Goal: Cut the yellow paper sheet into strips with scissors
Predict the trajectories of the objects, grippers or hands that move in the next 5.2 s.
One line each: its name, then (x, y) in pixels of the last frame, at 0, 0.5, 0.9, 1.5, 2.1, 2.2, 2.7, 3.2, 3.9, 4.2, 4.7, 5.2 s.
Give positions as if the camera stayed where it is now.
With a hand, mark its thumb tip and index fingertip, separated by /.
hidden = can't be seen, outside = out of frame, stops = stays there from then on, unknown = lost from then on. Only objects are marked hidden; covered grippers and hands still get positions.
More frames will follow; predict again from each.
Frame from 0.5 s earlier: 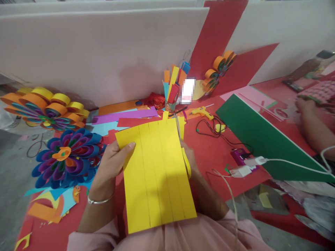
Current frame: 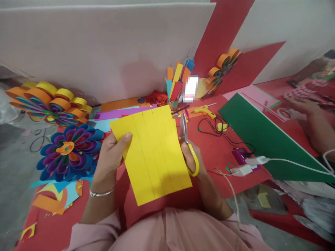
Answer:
yellow lined paper sheet: (153, 153) (155, 125) (123, 106) (119, 107) (114, 105) (114, 105) (115, 105) (115, 105) (126, 115) (126, 115) (119, 106) (121, 105)
yellow-handled scissors: (188, 140) (193, 137) (182, 150) (180, 156) (176, 156) (176, 156) (179, 153) (177, 153) (174, 158) (173, 159) (173, 155) (173, 156)
left hand: (133, 134)/(134, 130) (145, 146)/(146, 141) (126, 135)/(127, 132) (122, 133)/(124, 129) (123, 132)/(124, 128) (123, 132)/(123, 128) (122, 133)/(121, 130) (123, 133)/(122, 130) (125, 133)/(128, 130) stops

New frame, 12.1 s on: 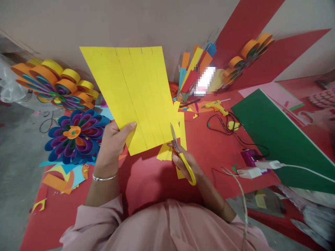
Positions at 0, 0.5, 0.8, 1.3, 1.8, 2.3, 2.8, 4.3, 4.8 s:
yellow lined paper sheet: (136, 98) (136, 98) (136, 98) (136, 98) (136, 98) (136, 98) (136, 98) (139, 105) (144, 107)
left hand: (137, 122)/(136, 117) (137, 122)/(136, 118) (137, 123)/(136, 118) (138, 122)/(136, 119) (138, 122)/(136, 119) (138, 122)/(136, 116) (138, 122)/(136, 116) (139, 125)/(140, 118) (142, 127)/(142, 121)

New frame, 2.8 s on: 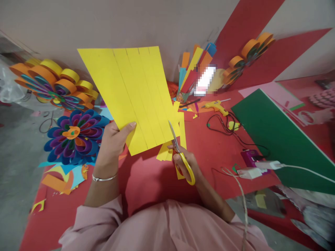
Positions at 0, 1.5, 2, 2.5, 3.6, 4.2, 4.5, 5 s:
yellow lined paper sheet: (135, 98) (139, 105) (143, 108) (144, 107) (144, 107) (144, 107) (144, 107) (145, 110)
left hand: (137, 123)/(135, 117) (138, 125)/(139, 119) (141, 127)/(142, 122) (142, 128)/(142, 121) (143, 128)/(143, 121) (142, 129)/(141, 124) (142, 129)/(142, 124) (139, 126)/(139, 118)

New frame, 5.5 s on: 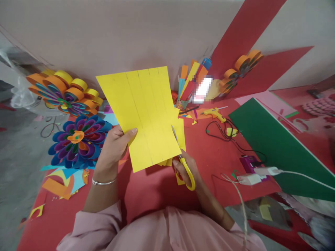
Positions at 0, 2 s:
yellow lined paper sheet: (145, 117) (135, 119)
yellow-handled scissors: (181, 156) (177, 162)
left hand: (139, 130)/(139, 124) (130, 126)/(128, 122)
right hand: (173, 160)/(175, 162) (170, 166)/(171, 148)

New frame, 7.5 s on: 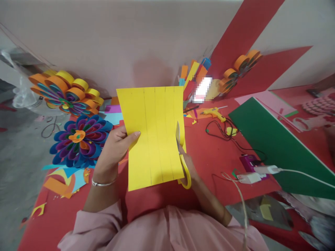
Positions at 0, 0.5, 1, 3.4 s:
yellow lined paper sheet: (154, 136) (154, 136) (155, 136) (156, 149)

